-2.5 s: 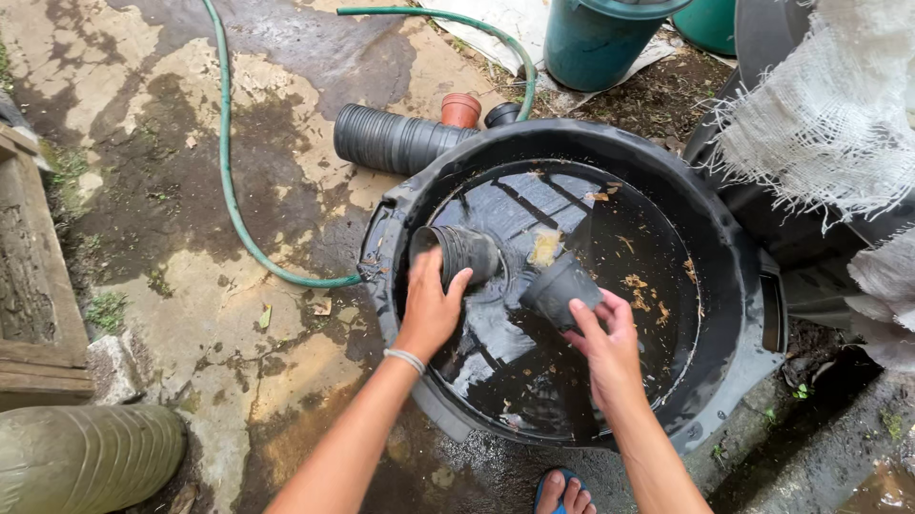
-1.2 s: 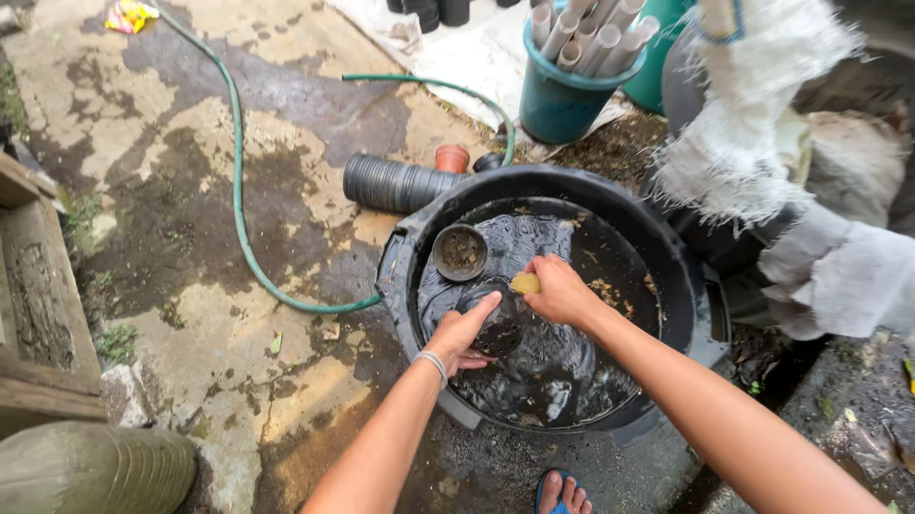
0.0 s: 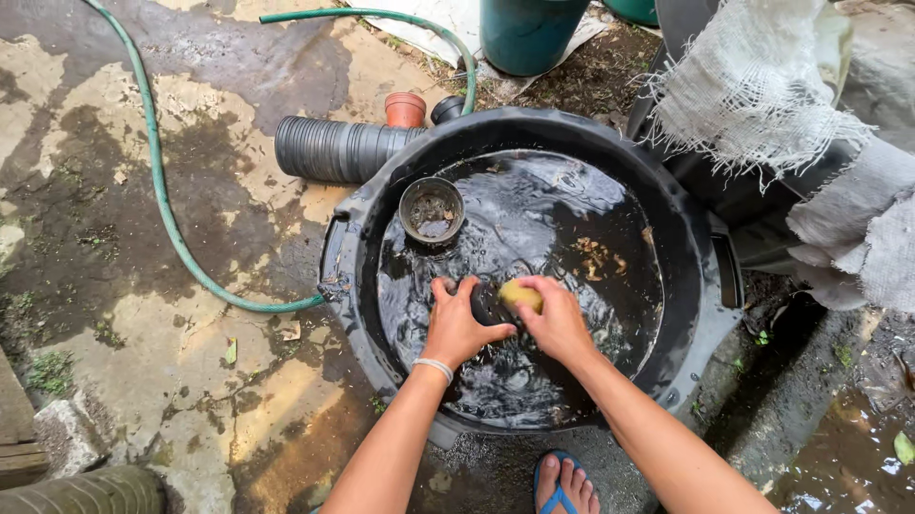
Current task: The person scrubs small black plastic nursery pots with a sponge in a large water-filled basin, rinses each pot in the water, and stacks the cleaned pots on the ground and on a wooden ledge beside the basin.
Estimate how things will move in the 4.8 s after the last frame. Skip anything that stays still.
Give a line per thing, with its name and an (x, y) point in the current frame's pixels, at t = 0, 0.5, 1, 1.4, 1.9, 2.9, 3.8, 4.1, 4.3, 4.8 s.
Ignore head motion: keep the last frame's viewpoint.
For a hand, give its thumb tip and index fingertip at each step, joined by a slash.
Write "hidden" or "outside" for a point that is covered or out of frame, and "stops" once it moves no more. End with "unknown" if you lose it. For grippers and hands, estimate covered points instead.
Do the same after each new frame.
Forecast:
small black plastic nursery pot: (489, 304) (489, 291) (490, 285) (487, 289) (486, 286) (486, 284) (501, 299) (498, 290) (482, 287) (483, 311)
yellow sponge: (519, 296) (517, 302) (534, 301) (499, 299) (514, 292) (525, 285) (516, 280) (534, 271) (490, 295) (519, 296)
left hand: (511, 333)/(473, 277) (508, 315)/(473, 268) (512, 307)/(475, 259) (500, 313)/(464, 264) (511, 308)/(467, 263) (504, 308)/(462, 259) (523, 321)/(493, 267) (518, 316)/(482, 262) (501, 309)/(466, 262) (465, 292)/(418, 297)
right hand: (519, 303)/(517, 283) (522, 309)/(517, 297) (528, 298)/(528, 286) (509, 311)/(500, 298) (528, 301)/(513, 283) (535, 291)/(528, 276) (530, 287)/(518, 271) (537, 281)/(536, 262) (507, 310)/(502, 297) (523, 301)/(527, 288)

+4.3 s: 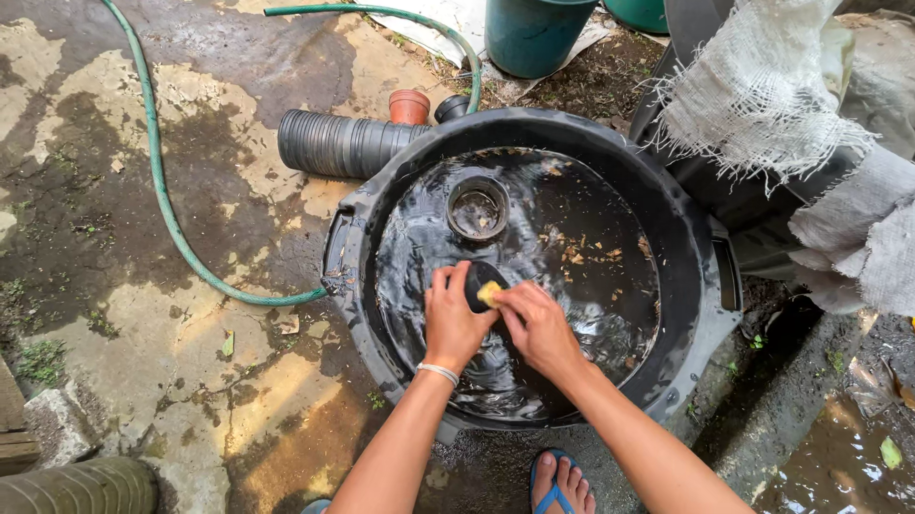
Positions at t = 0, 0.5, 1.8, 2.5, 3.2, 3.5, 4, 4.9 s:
small black plastic nursery pot: (482, 286) (481, 310) (491, 276) (491, 287) (449, 264) (477, 283) (458, 286) (485, 288)
yellow sponge: (490, 293) (518, 295) (471, 312) (491, 288) (506, 287) (481, 305) (485, 305) (513, 291)
left hand: (500, 308)/(466, 261) (464, 291)/(417, 294) (459, 270)/(486, 269) (475, 281)/(488, 279) (418, 273)/(432, 261) (443, 285)/(461, 276) (429, 290)/(440, 276) (466, 281)/(486, 269)
right hand: (507, 308)/(502, 295) (522, 301)/(526, 287) (487, 320)/(475, 298) (506, 304)/(499, 291) (511, 295)/(506, 281) (492, 315)/(490, 298) (495, 313)/(492, 301) (517, 293)/(516, 282)

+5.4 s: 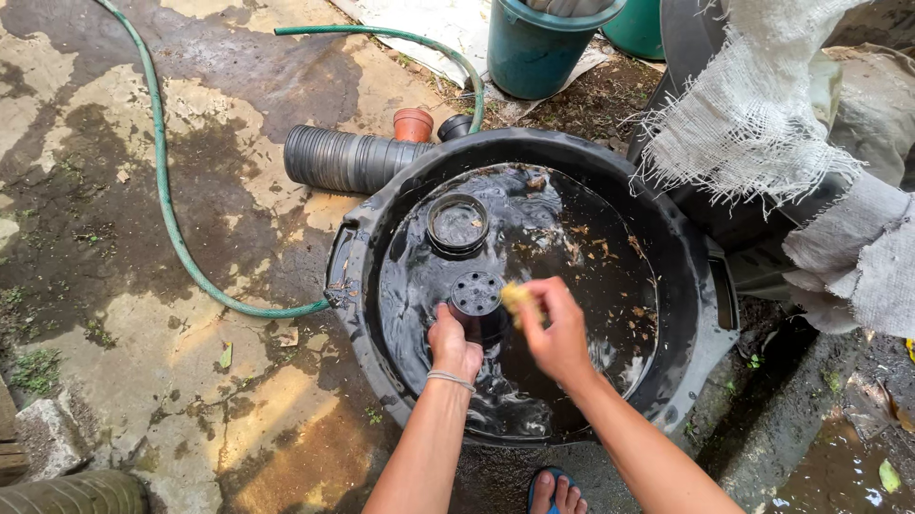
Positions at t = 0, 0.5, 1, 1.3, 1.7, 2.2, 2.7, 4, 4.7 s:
small black plastic nursery pot: (479, 306) (480, 311) (489, 313) (465, 299) (487, 310) (494, 285) (530, 306) (511, 326) (496, 316)
yellow sponge: (515, 297) (503, 304) (509, 294) (509, 331) (521, 297) (538, 290) (553, 283) (528, 299) (516, 314)
left hand: (439, 301)/(456, 295) (439, 295)/(463, 313) (449, 292)/(465, 307) (417, 299)/(442, 310) (459, 288)/(469, 304) (481, 287)/(482, 283) (528, 320)/(529, 310) (495, 304)/(483, 321) (502, 301)/(475, 302)
right hand: (520, 302)/(524, 293) (513, 311)/(511, 300) (519, 305)/(515, 288) (512, 328)/(507, 319) (521, 307)/(524, 294) (538, 301)/(538, 288) (555, 282)/(554, 274) (525, 303)/(517, 303) (515, 310)/(515, 310)

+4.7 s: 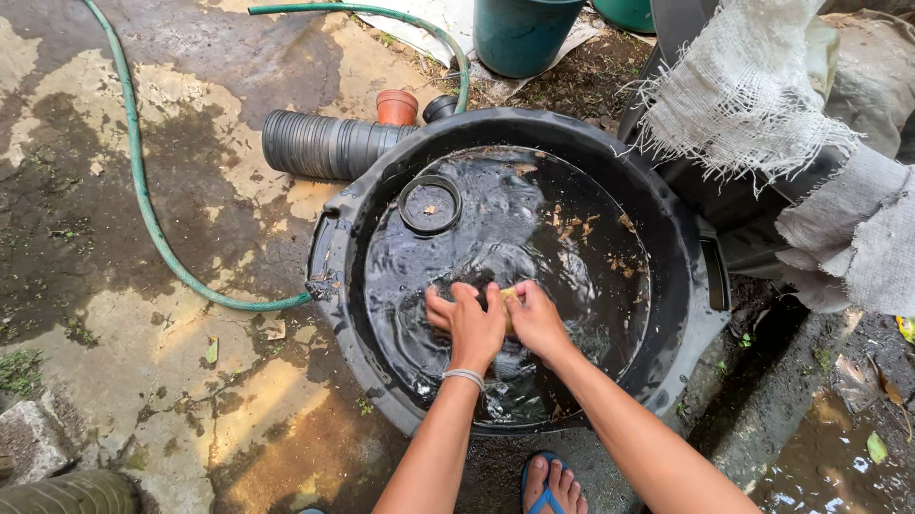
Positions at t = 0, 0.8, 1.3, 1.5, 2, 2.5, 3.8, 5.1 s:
small black plastic nursery pot: (488, 303) (461, 272) (467, 281) (460, 281) (484, 297) (484, 291) (500, 313) (500, 318)
yellow sponge: (508, 300) (526, 284) (507, 281) (521, 272) (493, 293) (492, 284) (503, 297) hidden
left hand: (493, 287)/(466, 289) (437, 268)/(444, 255) (448, 260)/(441, 248) (440, 258)/(431, 248) (452, 269)/(479, 275) (445, 263)/(478, 262) (466, 273)/(503, 295) (473, 281)/(494, 304)
right hand: (507, 296)/(507, 296) (519, 283)/(517, 276) (516, 296)/(509, 270) (523, 285)/(527, 253) (508, 301)/(500, 286) (500, 289)/(504, 287) (517, 316)/(521, 318) (507, 331)/(501, 320)

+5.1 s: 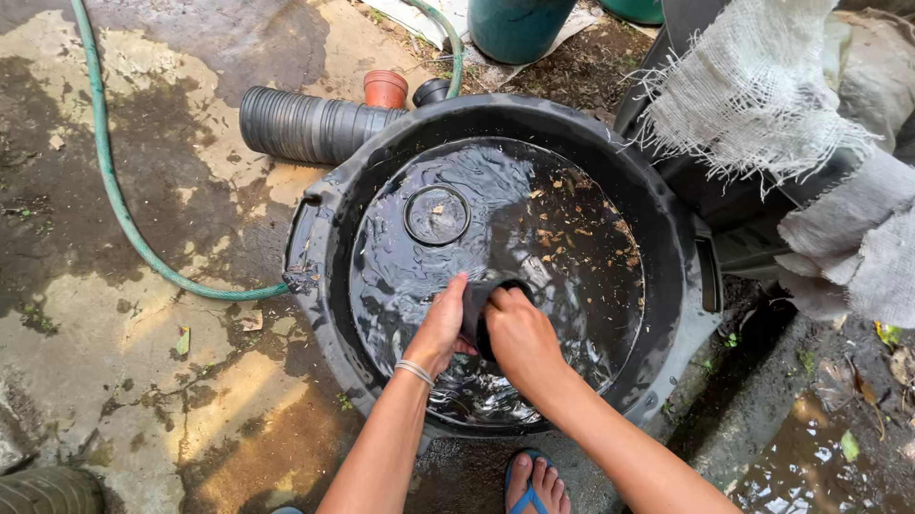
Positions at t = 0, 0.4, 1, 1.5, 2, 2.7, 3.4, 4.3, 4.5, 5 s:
small black plastic nursery pot: (488, 313) (490, 304) (491, 307) (498, 314) (498, 315) (496, 304) (502, 300) (495, 296) (497, 304) (486, 292)
yellow sponge: hidden (479, 343) hidden hidden hidden hidden hidden (508, 323) (501, 323) (484, 322)
left hand: (461, 274)/(482, 298) (453, 265)/(460, 297) (452, 266)/(464, 304) (480, 270)/(485, 299) (475, 272)/(491, 304) (468, 266)/(485, 286) (470, 266)/(493, 266) (458, 262)/(486, 286) (465, 260)/(494, 294) (445, 258)/(480, 270)
right hand: (495, 327)/(488, 315) (479, 332)/(477, 336) (499, 360)/(485, 348) (523, 336)/(510, 322) (516, 326)/(509, 317) (527, 319)/(514, 297) (510, 298)/(512, 312) (529, 347)/(514, 327) (522, 316)/(496, 288) (500, 320)/(489, 309)

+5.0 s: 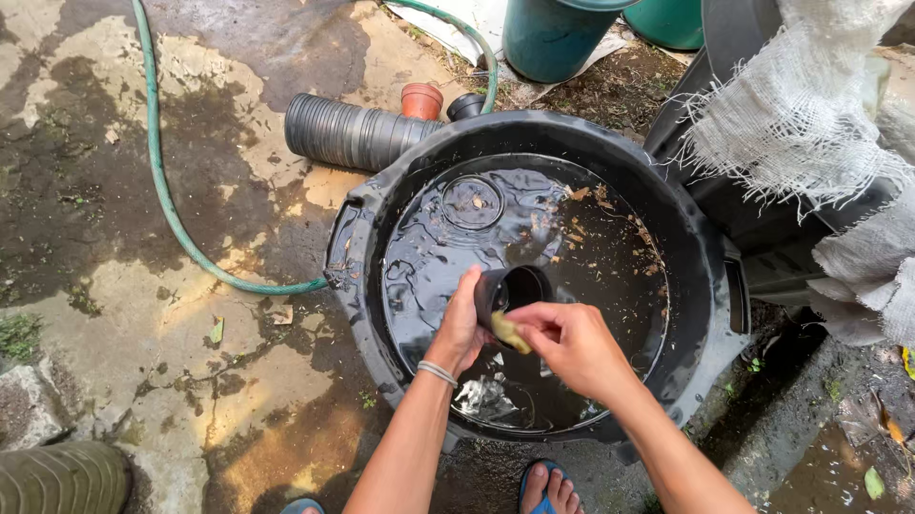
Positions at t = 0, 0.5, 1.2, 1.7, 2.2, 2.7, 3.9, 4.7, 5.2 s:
small black plastic nursery pot: (509, 301) (510, 307) (505, 304) (509, 310) (517, 301) (485, 286) (466, 260) (399, 243) (381, 243)
yellow sponge: (508, 330) (512, 336) (517, 343) (504, 361) (556, 296) (537, 327) hidden (599, 284) (599, 284)
left hand: (471, 266)/(504, 279) (476, 268)/(499, 280) (466, 272)/(484, 278) (483, 275)/(486, 269) (490, 278)/(491, 258) (502, 282)/(457, 257) (475, 259)/(435, 232) (411, 258)/(366, 196) (390, 257)/(345, 197)
right hand: (523, 329)/(513, 318) (499, 343)/(490, 340) (509, 335)/(500, 337) (507, 349)/(504, 345) (553, 311)/(540, 303) (549, 323)/(544, 318) (525, 296)/(532, 306) (742, 405)/(770, 399) (791, 416)/(807, 415)

